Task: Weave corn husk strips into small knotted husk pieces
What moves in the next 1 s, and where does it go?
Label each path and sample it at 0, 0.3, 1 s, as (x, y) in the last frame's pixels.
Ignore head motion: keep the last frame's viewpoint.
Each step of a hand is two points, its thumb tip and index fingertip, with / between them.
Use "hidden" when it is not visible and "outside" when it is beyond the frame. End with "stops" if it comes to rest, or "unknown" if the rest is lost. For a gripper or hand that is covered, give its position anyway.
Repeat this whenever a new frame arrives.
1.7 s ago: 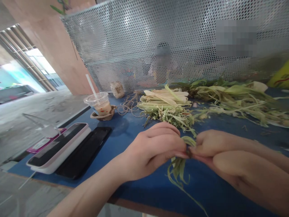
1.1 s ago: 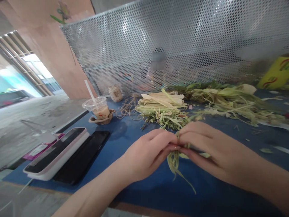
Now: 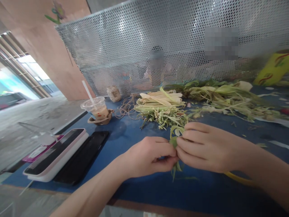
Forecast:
woven green corn husk piece: (174, 145) (176, 145) (180, 137)
left hand: (174, 160)/(169, 167) (174, 162)/(170, 169) (174, 142)/(170, 148)
right hand: (185, 152)/(180, 151) (184, 150)/(181, 151) (182, 142)/(171, 123)

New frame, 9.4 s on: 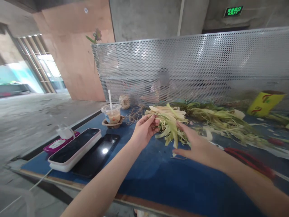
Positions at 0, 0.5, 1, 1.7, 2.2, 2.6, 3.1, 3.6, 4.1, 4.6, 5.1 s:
woven green corn husk piece: (167, 125) (178, 136) (176, 120) (185, 135) (181, 133) (182, 133) (176, 131) (174, 130) (177, 139) (176, 139) (172, 133)
left hand: (157, 116)/(156, 118) (160, 132)/(168, 141) (167, 130)/(167, 128) (176, 139)/(175, 136) (176, 137)/(171, 132) (177, 138)/(174, 133) (174, 132)/(175, 142) (169, 129)/(167, 132) (179, 140)/(174, 138) (180, 144)/(182, 141) (172, 129)/(169, 132)
right hand: (178, 146)/(176, 125) (197, 129)/(187, 124) (202, 121)/(218, 105) (182, 131)/(176, 132) (181, 131)/(177, 135) (185, 129)/(180, 131) (182, 136)/(178, 132) (188, 131)/(180, 133) (185, 145)/(185, 148) (196, 120)/(184, 126) (183, 132)/(180, 141)

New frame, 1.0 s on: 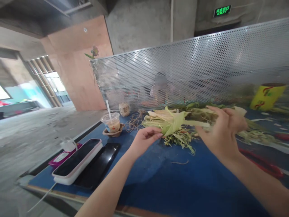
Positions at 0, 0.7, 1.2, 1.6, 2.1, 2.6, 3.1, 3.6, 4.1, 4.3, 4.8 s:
woven green corn husk piece: (171, 125) (181, 140) (177, 138) (178, 138) (172, 137) (169, 135) (173, 144) (172, 144) (167, 139) (168, 141) (169, 144)
left hand: (162, 136)/(162, 134) (172, 144)/(172, 141) (172, 142)/(168, 137) (173, 144)/(170, 138) (169, 137)/(171, 147) (164, 134)/(164, 138) (174, 145)/(171, 143) (175, 149)/(178, 146) (167, 135)/(165, 137) (169, 138)/(165, 141) (169, 139)/(169, 140)
right hand: (197, 123)/(209, 107) (177, 136)/(173, 137) (176, 136)/(174, 140) (180, 134)/(176, 136) (178, 141)/(175, 136) (183, 135)/(176, 138) (180, 150)/(180, 153) (189, 123)/(179, 130) (178, 136)/(176, 146) (178, 139)/(178, 147) (175, 145)/(173, 145)

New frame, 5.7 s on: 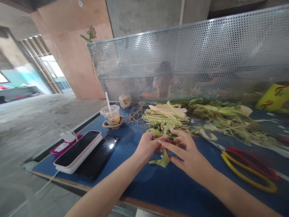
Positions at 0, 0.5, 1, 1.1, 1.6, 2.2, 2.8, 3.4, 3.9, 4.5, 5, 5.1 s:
woven green corn husk piece: (163, 143) (171, 142) (174, 141) (174, 140) (174, 140) (165, 140) (170, 146) (170, 144) (170, 141) (172, 143) (170, 142) (172, 149)
left hand: (171, 136)/(169, 140) (173, 140)/(172, 140) (175, 146)/(174, 141) (175, 145)/(174, 142) (174, 145)/(172, 141) (169, 141)/(166, 140) (172, 147)/(171, 146) (177, 156)/(177, 154) (174, 148)/(174, 150) (177, 151)/(179, 156) (178, 150)/(175, 157) (177, 153)/(176, 157)
right hand: (173, 153)/(161, 143) (176, 139)/(172, 147) (178, 134)/(179, 149) (177, 135)/(179, 150) (178, 136)/(177, 142) (177, 162)/(177, 168) (180, 156)/(170, 154) (172, 147)/(178, 151) (174, 150)/(170, 140) (174, 145)/(180, 148) (180, 148)/(168, 141) (180, 150)/(165, 142)

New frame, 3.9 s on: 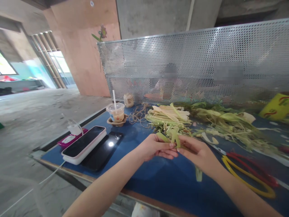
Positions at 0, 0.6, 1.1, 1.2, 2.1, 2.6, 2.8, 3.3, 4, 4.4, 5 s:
woven green corn husk piece: (174, 140) (176, 142) (174, 142) (175, 147) (184, 159) (185, 158) (184, 158) (181, 155) (178, 152) (176, 150) (174, 149)
left hand: (177, 147)/(177, 149) (181, 150)/(182, 155) (181, 149)/(178, 155) (181, 151)/(178, 156) (188, 159)/(184, 169) (187, 158)/(183, 166) (186, 157)/(182, 165) (183, 153)/(177, 160) (181, 148)/(175, 154) (180, 148)/(172, 155) (178, 148)/(172, 154)
right hand: (178, 149)/(173, 139) (177, 144)/(183, 148) (183, 147)/(172, 140) (183, 150)/(168, 141) (176, 145)/(176, 145) (194, 149)/(181, 143) (185, 156)/(180, 155) (180, 151)/(181, 155) (182, 149)/(181, 154) (181, 151)/(178, 152) (179, 154)/(177, 155)

